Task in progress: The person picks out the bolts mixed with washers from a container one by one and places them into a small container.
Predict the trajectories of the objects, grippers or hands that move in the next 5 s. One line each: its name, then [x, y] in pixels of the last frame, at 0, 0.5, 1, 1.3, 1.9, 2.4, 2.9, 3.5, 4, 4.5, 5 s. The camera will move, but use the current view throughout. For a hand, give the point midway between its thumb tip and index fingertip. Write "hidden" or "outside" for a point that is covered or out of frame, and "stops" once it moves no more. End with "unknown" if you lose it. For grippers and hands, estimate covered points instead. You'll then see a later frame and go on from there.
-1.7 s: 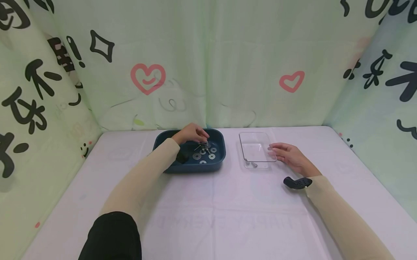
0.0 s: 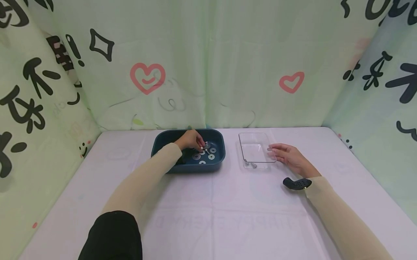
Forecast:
silver metal bolt: [202, 148] [202, 148] [203, 147] [204, 146] [205, 143] [205, 138] [206, 133] [210, 129] [219, 131] [230, 134] [241, 136]
left hand: [209, 148] [208, 149] [209, 147] [209, 146] [209, 143] [209, 139] [209, 134] [214, 131] [223, 132] [233, 136] [244, 137]

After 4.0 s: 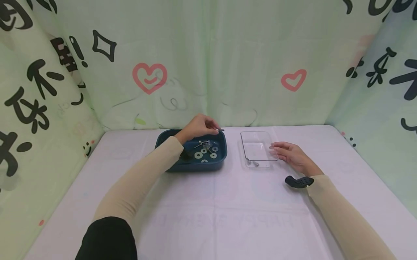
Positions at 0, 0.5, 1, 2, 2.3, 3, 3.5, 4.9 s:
silver metal bolt: [221, 130] [232, 133] [243, 135] [257, 135] [258, 136] [253, 144] [246, 150] [246, 150]
left hand: [224, 131] [235, 134] [246, 136] [260, 136] [261, 136] [260, 138] [260, 135] [238, 125]

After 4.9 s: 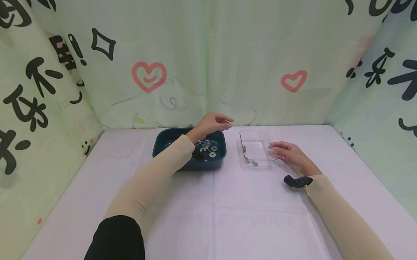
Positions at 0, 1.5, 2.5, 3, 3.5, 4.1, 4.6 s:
left hand: [237, 124] [219, 135] [217, 144] [215, 147] stops

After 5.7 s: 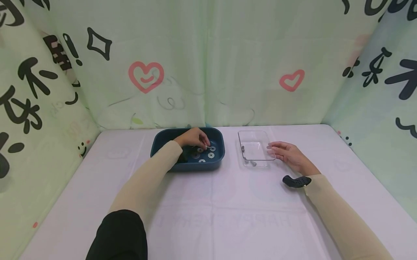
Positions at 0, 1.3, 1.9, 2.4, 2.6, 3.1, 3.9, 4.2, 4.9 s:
silver metal bolt: [208, 147] [206, 133] [207, 127] [212, 125] [216, 125] [226, 127] [244, 135] [249, 136] [256, 139]
left hand: [213, 146] [212, 134] [211, 127] [217, 125] [220, 125] [230, 127] [247, 134] [251, 135] [258, 138]

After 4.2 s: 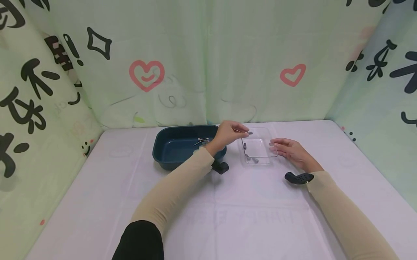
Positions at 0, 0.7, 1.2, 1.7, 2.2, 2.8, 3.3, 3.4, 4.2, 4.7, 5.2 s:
silver metal bolt: [250, 133] [256, 136] [256, 141] [264, 157] stops
left hand: [253, 133] [260, 135] [261, 137] [261, 135] [260, 134] [249, 129] [239, 125] [237, 124] [215, 117] [208, 121] [208, 126]

